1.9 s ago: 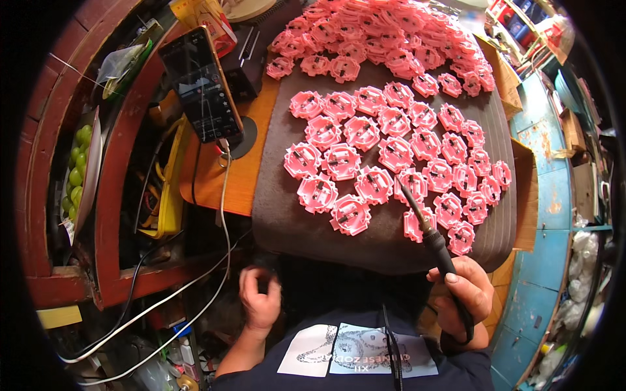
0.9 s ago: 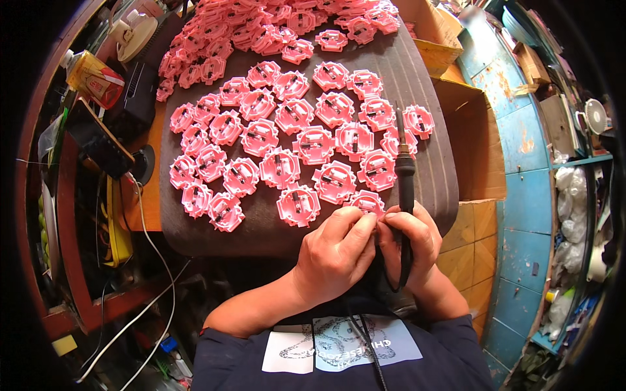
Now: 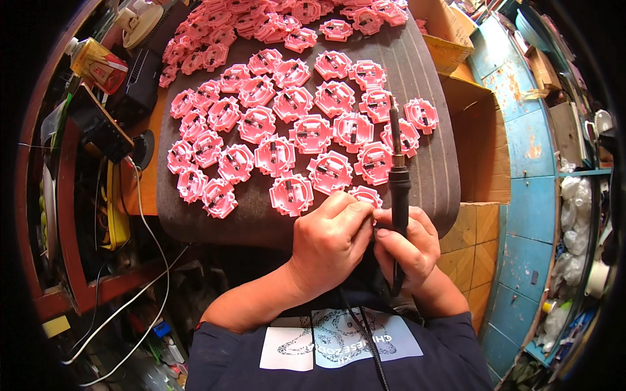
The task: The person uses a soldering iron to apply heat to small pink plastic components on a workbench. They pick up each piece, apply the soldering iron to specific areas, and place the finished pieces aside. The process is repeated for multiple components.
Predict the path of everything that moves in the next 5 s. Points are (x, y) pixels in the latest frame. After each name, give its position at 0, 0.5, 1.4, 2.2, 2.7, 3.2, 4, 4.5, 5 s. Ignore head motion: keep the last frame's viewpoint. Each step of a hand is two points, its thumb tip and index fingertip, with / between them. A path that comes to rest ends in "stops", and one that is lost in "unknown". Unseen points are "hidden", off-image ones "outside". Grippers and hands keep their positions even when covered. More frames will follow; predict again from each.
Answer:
black soldering iron: (399, 184) (394, 179) (417, 252) (410, 254) (410, 254) (440, 201) (426, 121) (492, 168) (496, 183)
pink plastic component: (364, 202) (363, 201) (362, 204) (361, 203) (363, 203) (361, 204) (361, 204) (361, 204) (407, 176)
pink plastic component: (374, 162) (374, 162) (374, 162) (374, 162) (374, 162) (374, 162) (373, 169) (431, 198) (431, 198)
left hand: (367, 217)/(371, 207) (368, 220)/(370, 209) (355, 209)/(356, 208) (354, 210)/(353, 214) (356, 214)/(355, 218) (353, 211)/(354, 214) (356, 210)/(357, 215) (355, 210)/(357, 214) (406, 178)/(397, 184)
right hand: (372, 238)/(378, 230) (369, 230)/(378, 220) (423, 294)/(433, 272) (420, 293)/(428, 272) (422, 294)/(429, 272) (435, 238)/(451, 228) (399, 186)/(398, 156) (455, 208)/(468, 197) (459, 216)/(478, 204)

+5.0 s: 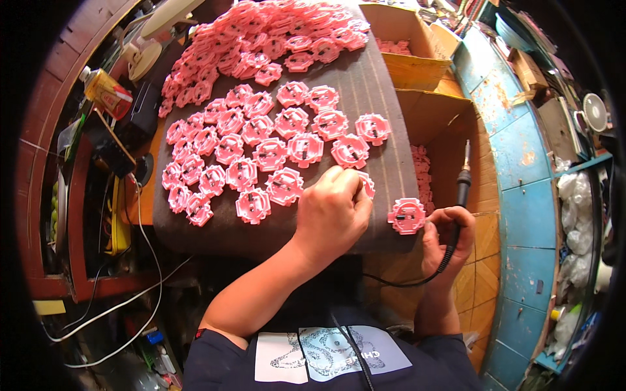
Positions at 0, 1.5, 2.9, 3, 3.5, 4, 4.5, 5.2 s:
black soldering iron: (463, 186) (397, 188) (398, 228) (397, 247) (385, 247) (380, 246) (420, 211) (420, 133)
pink plastic component: (358, 186) (375, 170) (375, 170) (375, 170) (375, 170) (375, 170) (375, 170) (396, 163)
pink plastic component: (407, 215) (348, 202) (334, 199) (334, 199) (327, 198) (326, 198) (328, 197) (332, 199)
left hand: (363, 189)/(354, 195) (345, 217)/(347, 207) (334, 207)/(335, 204) (333, 206)/(335, 202) (333, 208)/(337, 202) (331, 207)/(335, 202) (331, 207)/(335, 202) (337, 212)/(339, 203)
right hand: (427, 224)/(445, 210) (352, 234)/(358, 225) (386, 305)/(397, 256) (394, 296)/(400, 269) (386, 290)/(390, 266) (383, 286)/(385, 265) (407, 249)/(420, 233) (397, 179)/(403, 151)

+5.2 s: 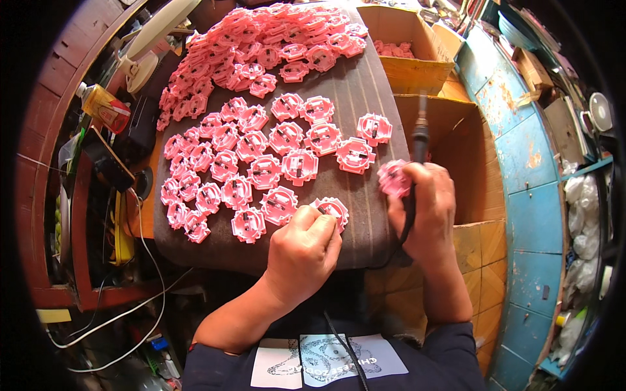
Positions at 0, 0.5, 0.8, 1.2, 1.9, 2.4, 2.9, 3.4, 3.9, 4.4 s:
black soldering iron: (421, 145) (353, 123) (383, 153) (413, 182) (366, 208) (353, 198) (386, 208) (389, 210) (373, 208) (405, 261)
pink plastic component: (330, 214) (331, 213) (332, 213) (364, 176) stops
pink plastic component: (355, 155) (351, 161) (379, 187) (394, 209) (348, 214) (344, 213) (350, 216) stops
left hand: (333, 229)/(335, 220) (340, 228)/(338, 222) (341, 228)/(335, 227) (370, 188)/(370, 180) (339, 238)/(349, 222) (330, 244)/(345, 221) (346, 234)/(350, 224) (346, 231)/(350, 221) stops
right hand: (396, 194)/(402, 165) (354, 178)/(349, 153) (380, 205)/(375, 187) (395, 229)/(398, 217) (348, 260)/(350, 248) (338, 252)/(340, 237) (352, 251)/(362, 246) (351, 252)/(361, 244) (347, 251)/(353, 243) (398, 334)/(414, 285)

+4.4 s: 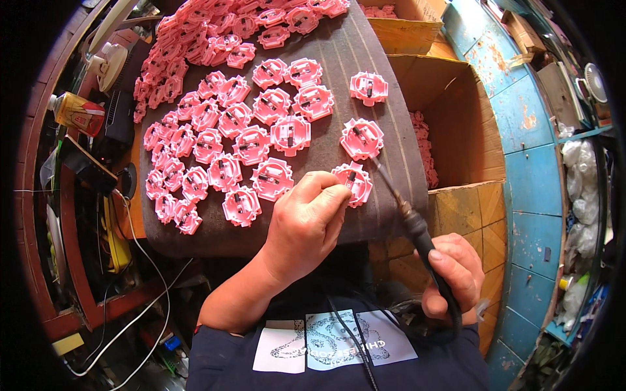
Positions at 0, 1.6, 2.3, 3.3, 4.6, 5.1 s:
black soldering iron: (418, 231) (425, 234) (430, 167) (434, 152) (405, 171) (423, 186)
pink plastic component: (352, 184) (351, 185) (352, 185) (371, 188) (345, 178) (345, 179)
left hand: (344, 201)/(347, 192) (341, 202)/(350, 193) (341, 202)/(351, 192) (352, 203)/(359, 186) (343, 196)/(343, 187) (342, 195)/(343, 188)
right hand: (417, 312)/(429, 257) (419, 278)/(440, 257) (372, 215)/(392, 197) (368, 211)/(397, 178) (355, 212)/(370, 205) (383, 258)/(403, 216)

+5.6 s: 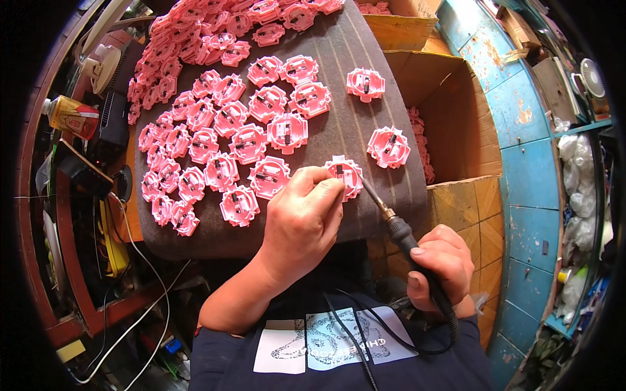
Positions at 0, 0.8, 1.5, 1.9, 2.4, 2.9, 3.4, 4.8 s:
black soldering iron: (403, 236) (394, 243) (436, 190) (435, 112) (377, 44) (433, 158) (440, 176) (392, 165)
pink plastic component: (343, 177) (344, 177) (344, 177) (343, 178) (345, 178) (345, 178) (351, 144) (346, 139)
pink plastic component: (366, 84) (366, 84) (366, 84) (366, 84) (367, 79) (393, 193) (387, 200) (347, 186)
left hand: (338, 195)/(342, 186) (337, 198)/(344, 187) (339, 197)/(345, 189) (339, 199)/(343, 190) (342, 199)/(349, 187) (345, 195)/(349, 184) (347, 177)/(354, 156) (350, 210)/(356, 195)
right hand: (397, 275)/(413, 253) (394, 274)/(403, 259) (420, 228)/(436, 208) (397, 159)/(421, 122) (368, 102)/(371, 51) (385, 210)/(415, 173) (372, 215)/(410, 190) (363, 207)/(370, 194)

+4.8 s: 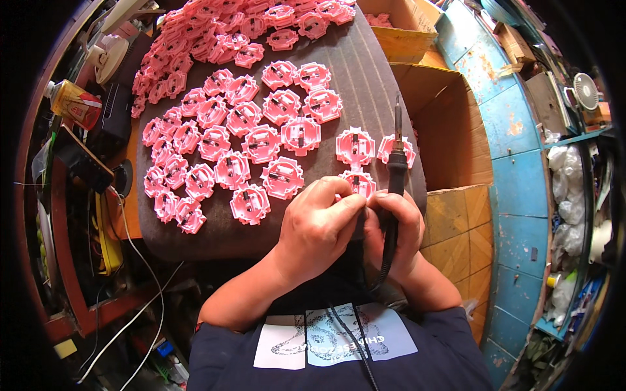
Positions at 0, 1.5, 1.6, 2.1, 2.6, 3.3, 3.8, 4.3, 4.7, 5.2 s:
black soldering iron: (397, 170) (413, 241) (409, 243) (402, 247) (404, 247) (447, 131) (368, 96) (447, 137) (396, 139) (420, 154)
pink plastic component: (357, 188) (354, 187) (354, 187) (355, 186) (355, 186) (355, 186) (353, 186) (356, 183) (365, 174) (365, 174)
left hand: (356, 211)/(362, 197) (347, 202)/(353, 192) (348, 203)/(352, 193) (348, 204)/(354, 193) (346, 204)/(355, 193) (347, 203)/(355, 195) (349, 204)/(356, 192) (355, 199)/(362, 188) (355, 195)/(364, 179) (361, 191)/(368, 180)
right hand: (368, 209)/(378, 196) (406, 281)/(420, 251) (405, 275)/(416, 254) (403, 269)/(410, 255) (406, 269)/(413, 254) (399, 175)/(420, 145) (356, 155)/(361, 121) (404, 180)/(419, 155) (362, 197)/(374, 163) (387, 205)/(397, 173)

